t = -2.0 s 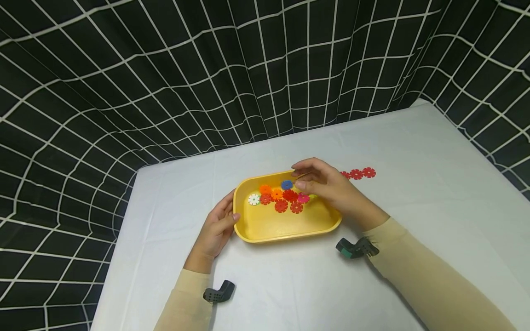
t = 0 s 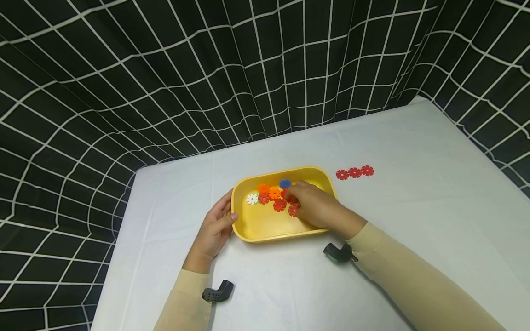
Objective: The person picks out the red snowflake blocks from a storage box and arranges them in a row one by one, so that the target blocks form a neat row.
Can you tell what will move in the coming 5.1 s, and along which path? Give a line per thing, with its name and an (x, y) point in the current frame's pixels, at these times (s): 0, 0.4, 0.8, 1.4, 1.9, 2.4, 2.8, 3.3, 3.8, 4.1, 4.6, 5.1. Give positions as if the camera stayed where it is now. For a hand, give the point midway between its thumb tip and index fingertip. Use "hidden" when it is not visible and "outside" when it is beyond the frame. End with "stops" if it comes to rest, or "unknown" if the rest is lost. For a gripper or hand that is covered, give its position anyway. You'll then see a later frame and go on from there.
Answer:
red snowflake block: (293, 210) (293, 211) (291, 211) (293, 212) (288, 205) (288, 196) (297, 189) (317, 173) (341, 158) (356, 153) (376, 152) (384, 158)
right hand: (298, 208) (296, 208) (294, 207) (294, 211) (293, 206) (296, 196) (304, 185) (323, 168) (345, 153) (361, 149) (381, 146) (388, 151)

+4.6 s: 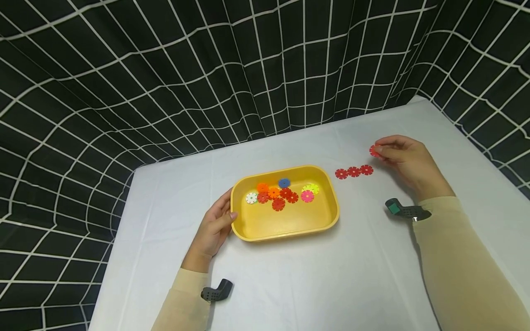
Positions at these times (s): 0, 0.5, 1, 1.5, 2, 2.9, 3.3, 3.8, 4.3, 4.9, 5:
red snowflake block: (375, 151) (383, 157) (379, 165) stops
right hand: (380, 145) (387, 151) (384, 158) (384, 162) (384, 161) (395, 148) (388, 143) (353, 139) (312, 155) (283, 172) (282, 174)

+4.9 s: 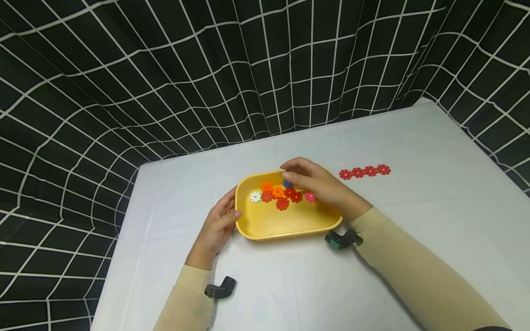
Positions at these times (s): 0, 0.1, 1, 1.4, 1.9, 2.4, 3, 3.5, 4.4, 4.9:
red snowflake block: (290, 193) (290, 193) (290, 194) (293, 196) (293, 198) (288, 191) (287, 185) (290, 183) (318, 176) (341, 171)
right hand: (288, 172) (287, 174) (292, 194) (294, 195) (293, 198) (292, 192) (294, 182) (297, 181) (325, 174) (348, 168)

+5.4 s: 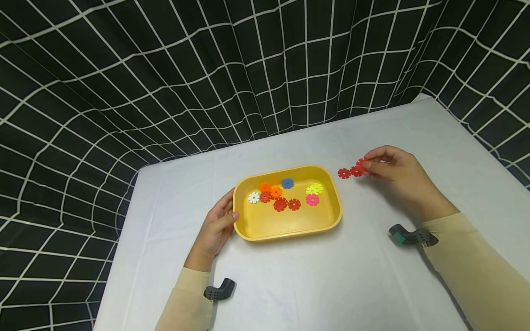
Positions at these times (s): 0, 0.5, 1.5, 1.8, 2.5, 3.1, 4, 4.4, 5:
red snowflake block: (363, 165) (385, 159) (395, 164) stops
right hand: (369, 162) (392, 154) (402, 159) (403, 159) (408, 156) (407, 150) (378, 148) (362, 156) (329, 171)

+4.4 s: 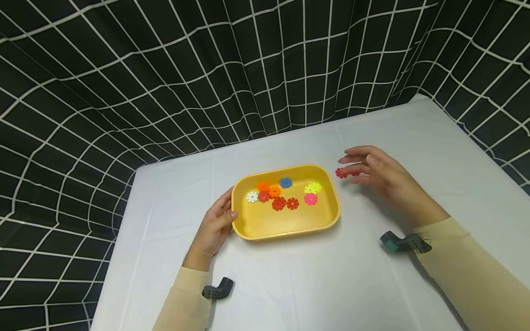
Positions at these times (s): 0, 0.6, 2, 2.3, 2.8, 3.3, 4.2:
red snowflake block: (292, 203) (292, 203) (292, 203) (291, 203) (291, 201) (285, 195) (282, 189)
right hand: (360, 155) (327, 170) (293, 197) (295, 200) (295, 199) (291, 194) (289, 187)

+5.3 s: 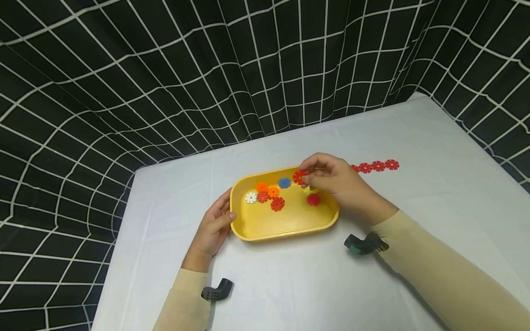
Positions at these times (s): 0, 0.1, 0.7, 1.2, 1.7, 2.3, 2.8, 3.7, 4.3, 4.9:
red snowflake block: (300, 177) (303, 177) (324, 174) (350, 171) (382, 158) (406, 155) (405, 161) stops
right hand: (307, 175) (311, 174) (329, 171) (356, 166) (389, 154) (413, 151) (416, 155) (416, 156) (419, 151) (421, 140)

